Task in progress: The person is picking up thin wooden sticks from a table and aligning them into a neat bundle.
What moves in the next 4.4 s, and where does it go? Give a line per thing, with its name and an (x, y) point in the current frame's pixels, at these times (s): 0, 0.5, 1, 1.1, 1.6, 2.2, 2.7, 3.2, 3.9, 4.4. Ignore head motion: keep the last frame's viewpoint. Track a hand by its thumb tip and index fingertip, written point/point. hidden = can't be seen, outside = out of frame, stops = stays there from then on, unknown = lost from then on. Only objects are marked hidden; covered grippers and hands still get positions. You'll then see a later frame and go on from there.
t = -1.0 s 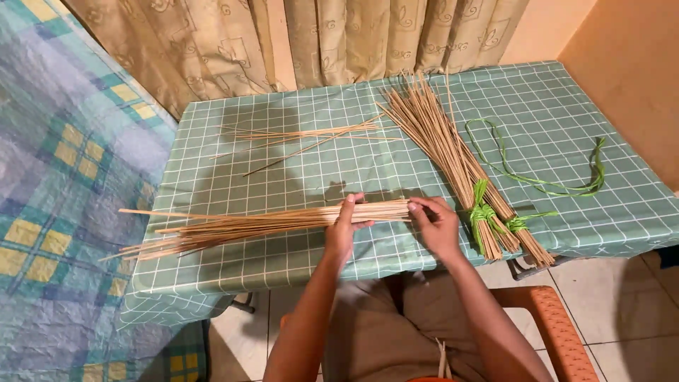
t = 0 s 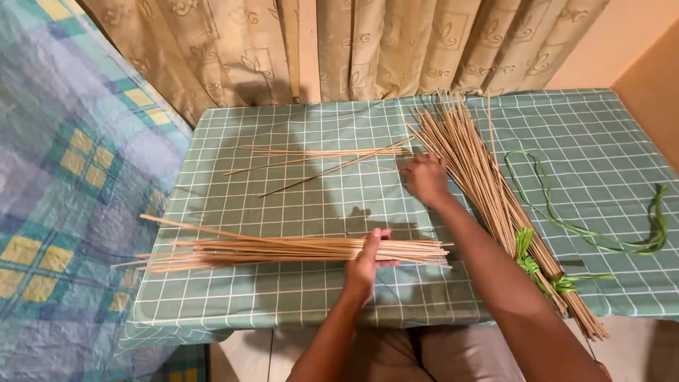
single thin wooden stick: (329, 156) (360, 215) (377, 223) (376, 224) (333, 237) (327, 241) (322, 231) hidden hidden hidden
thin wooden stick with a dark tip: (337, 168) (378, 207) (397, 217) (397, 217) hidden hidden hidden hidden hidden hidden
right hand: (406, 172)/(403, 171) (461, 217)/(453, 214) (471, 249)/(463, 246) (467, 248)/(461, 246) (455, 262)/(454, 255) (448, 265)/(442, 246) (433, 266)/(425, 254) (443, 266)/(430, 258) (452, 258)/(470, 233) (440, 259)/(433, 242)

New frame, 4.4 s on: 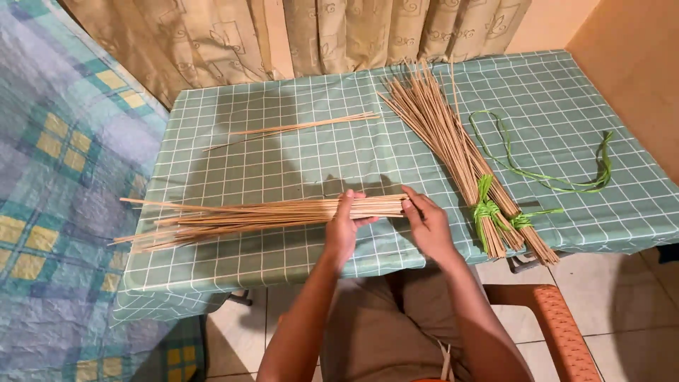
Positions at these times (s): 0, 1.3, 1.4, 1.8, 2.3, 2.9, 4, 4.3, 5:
large untied bundle of thin wooden sticks: (271, 214) (288, 210) (283, 207) (273, 215) (267, 211) (266, 221) (283, 216) (280, 215) (288, 219)
small bunch of thin wooden sticks: (300, 125) (300, 125) (300, 125) (295, 126) (294, 140) (325, 181) hidden hidden hidden
left hand: (348, 191)/(361, 197) (357, 197)/(365, 189) (356, 196)/(367, 194) (348, 191)/(362, 188) (342, 187)/(340, 167) (348, 196)/(339, 188) (349, 192)/(359, 190) (346, 191)/(354, 189) (353, 194)/(364, 202)
right hand: (407, 204)/(401, 189) (383, 120)/(380, 118) (374, 115)/(369, 111) (370, 130)/(363, 126) (404, 152)/(397, 150) (432, 204)/(419, 198) (431, 200)/(423, 185) (424, 200)/(416, 184) (409, 206)/(409, 195)

